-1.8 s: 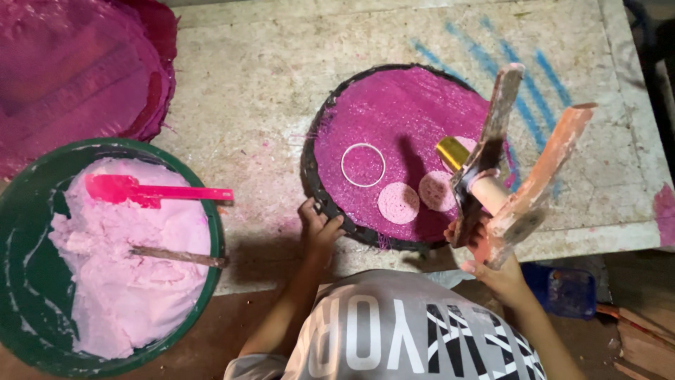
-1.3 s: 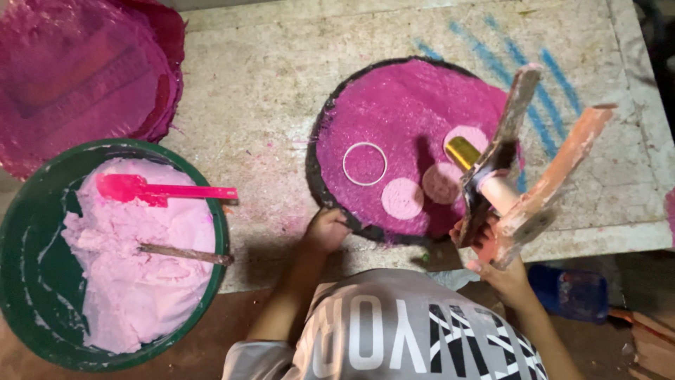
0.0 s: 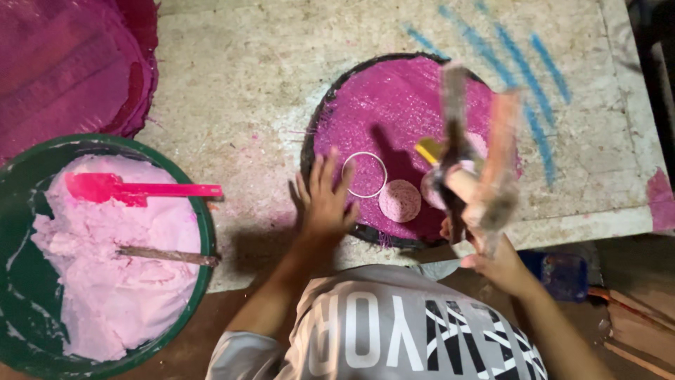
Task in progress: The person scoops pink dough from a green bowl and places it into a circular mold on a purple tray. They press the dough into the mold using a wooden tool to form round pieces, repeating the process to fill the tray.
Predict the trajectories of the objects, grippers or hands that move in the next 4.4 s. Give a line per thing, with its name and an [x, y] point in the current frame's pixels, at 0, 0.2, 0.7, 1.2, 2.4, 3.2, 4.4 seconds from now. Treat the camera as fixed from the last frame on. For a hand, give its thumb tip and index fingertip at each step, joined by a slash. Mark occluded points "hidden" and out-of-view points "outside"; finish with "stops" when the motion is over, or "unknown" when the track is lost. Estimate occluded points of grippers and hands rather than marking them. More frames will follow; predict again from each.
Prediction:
wooden dough press with brass barrel: [469, 182] [395, 194] [387, 152] [366, 154] [368, 142] [485, 168] [347, 104]
white ring mold: [364, 174] [364, 174] [364, 174] [364, 174] [364, 174] [362, 172] [353, 129]
left hand: [355, 203]/[348, 162] [291, 125]/[351, 99] [295, 110]/[303, 96] [282, 113]/[290, 108] [284, 91]/[297, 89] [366, 200]/[360, 139] [239, 59]/[267, 62]
right hand: [463, 261]/[453, 218] [458, 219]/[417, 245] [441, 151]/[430, 189] [399, 155]/[424, 203] [401, 149]/[416, 182] [519, 220]/[458, 192] [382, 95]/[402, 136]

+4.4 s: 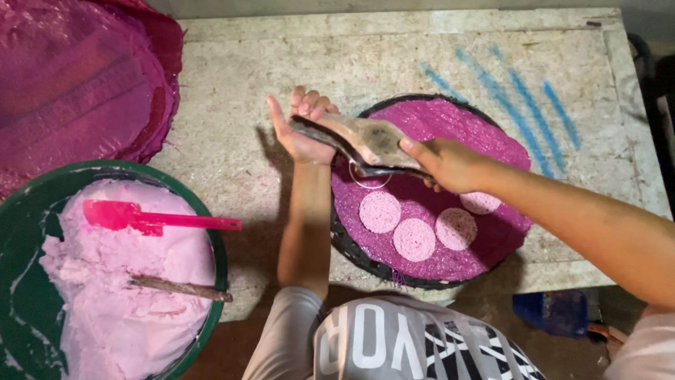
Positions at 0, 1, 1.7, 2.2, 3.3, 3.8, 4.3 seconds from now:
wooden dough press with brass barrel: [371, 148] [387, 142] [395, 143] [588, 212] outside outside outside
white ring mold: [370, 169] [370, 169] [370, 169] [418, 164] [426, 192] stops
flat wooden stick: [181, 288] [181, 288] [181, 288] [181, 288] [181, 288] [159, 269] [136, 248]
left hand: [267, 100]/[295, 104] [295, 94]/[317, 105] [291, 113]/[328, 109] [429, 191]/[413, 138] outside outside outside
right hand: [407, 142]/[423, 180] [419, 138]/[438, 171] [451, 167]/[434, 185] [607, 254]/[545, 243] outside [134, 364]/outside [142, 273]/[140, 258]

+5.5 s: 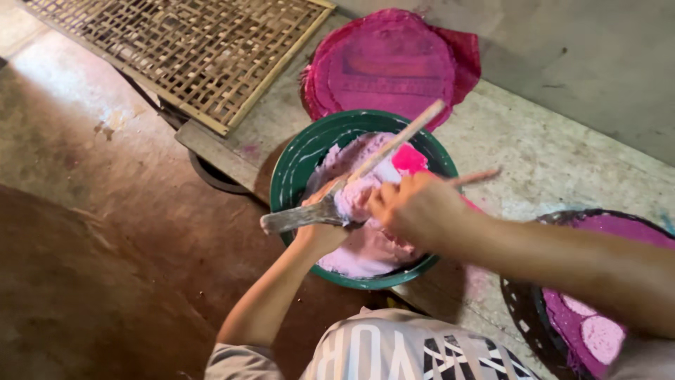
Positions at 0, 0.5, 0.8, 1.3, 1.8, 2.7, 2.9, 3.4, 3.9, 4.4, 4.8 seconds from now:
wooden dough press with brass barrel: [343, 198] [345, 197] [311, 174] [320, 155] [359, 179] [340, 196] [345, 197] [303, 171] [309, 159] [287, 129] [538, 273]
flat wooden stick: [427, 190] [435, 208] [475, 204] [417, 197] [441, 194] [482, 223] [494, 205] [490, 201] [410, 212] [373, 227] [345, 235]
left hand: [357, 215]/[349, 179] [363, 214]/[357, 180] [330, 186]/[314, 162] [329, 158]/[311, 135] [341, 174]/[335, 140] [356, 202]/[348, 177] [354, 215]/[343, 172] [323, 184]/[300, 154] [323, 159]/[290, 131] [306, 156]/[295, 135] [494, 314]/[512, 279]
right hand: [396, 229]/[385, 198] [399, 219]/[397, 202] [461, 216]/[431, 188] [420, 221]/[404, 199] [428, 201]/[418, 197] [436, 234]/[428, 221] [463, 225]/[449, 209] [459, 223]/[434, 185] [403, 222]/[383, 208] [386, 236]/[368, 205] outside/[632, 202]

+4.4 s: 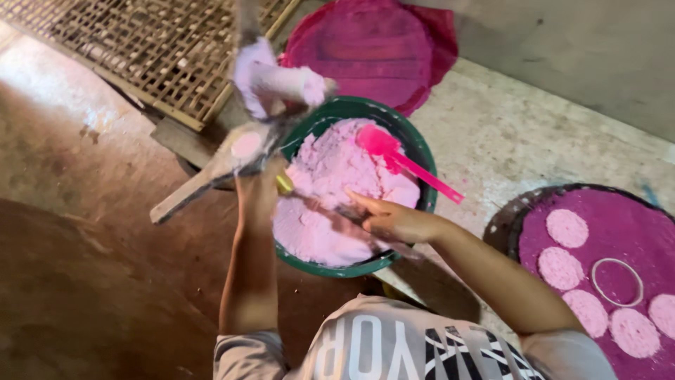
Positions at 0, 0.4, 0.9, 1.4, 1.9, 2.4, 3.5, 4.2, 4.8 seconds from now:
wooden dough press with brass barrel: [258, 127] [514, 256] [637, 375] outside [660, 261] [654, 262] [658, 246] outside outside
white ring mold: [617, 283] [617, 283] [617, 283] [617, 283] [617, 283] [617, 283] [617, 283] [624, 287] [608, 241]
flat wooden stick: [359, 220] [331, 229] stops
left hand: [280, 152]/[268, 132] [475, 300]/[493, 263] outside/[644, 361] [674, 225]/outside [587, 179]/[604, 183] [582, 188]/[600, 192] [599, 171]/[616, 178] [618, 307]/[667, 260] [596, 253]/[597, 247]
right hand: [367, 228]/[348, 198] [673, 248]/[601, 178] outside outside outside outside outside outside outside

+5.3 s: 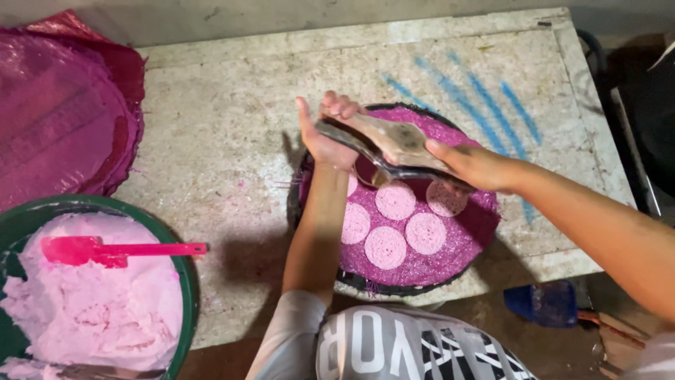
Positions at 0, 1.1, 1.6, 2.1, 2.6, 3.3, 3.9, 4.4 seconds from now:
wooden dough press with brass barrel: [392, 148] [379, 143] [389, 122] [419, 116] [496, 164] [533, 195] [574, 229] [447, 357]
white ring mold: [371, 169] [371, 169] [371, 169] [371, 169] [371, 169] [397, 160] [458, 162] [490, 217]
left hand: [295, 101]/[327, 107] [298, 98]/[319, 107] [307, 78]/[328, 88] [352, 130]/[354, 121] [374, 174]/[383, 138] [390, 187]/[396, 131] [440, 183]/[448, 153] [457, 370]/[462, 347]
right hand: [431, 145]/[440, 185] [410, 138]/[430, 170] [420, 126]/[437, 150] [457, 134]/[450, 152] [519, 196]/[478, 199] [546, 231]/[505, 225] [588, 265]/[539, 248] outside/[511, 333]

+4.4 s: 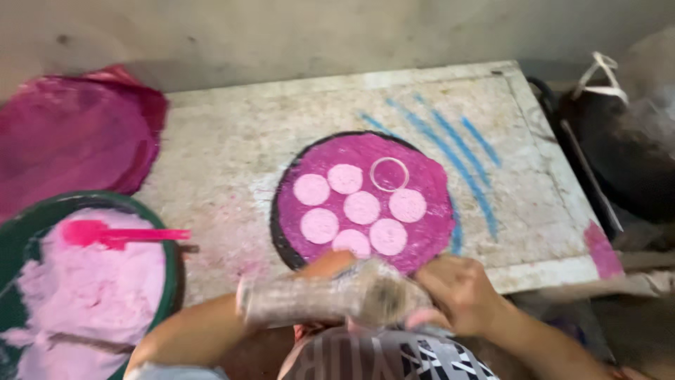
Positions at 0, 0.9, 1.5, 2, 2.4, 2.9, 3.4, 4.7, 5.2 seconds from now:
wooden dough press with brass barrel: [364, 296] [18, 367] outside outside outside outside outside outside [9, 320]
flat wooden stick: [90, 343] [101, 304] [108, 278] [94, 284] [88, 315] [48, 219] [85, 252] [81, 284] [74, 260]
left hand: [372, 306]/[378, 289] [17, 321]/[35, 308] outside outside outside outside outside [14, 325]/outside [39, 322]/[22, 300]
right hand: [408, 322]/[419, 275] [98, 279]/[86, 273] [55, 330]/[47, 310] [46, 322]/[44, 317] [48, 340]/[37, 339] outside [5, 306]/outside outside outside

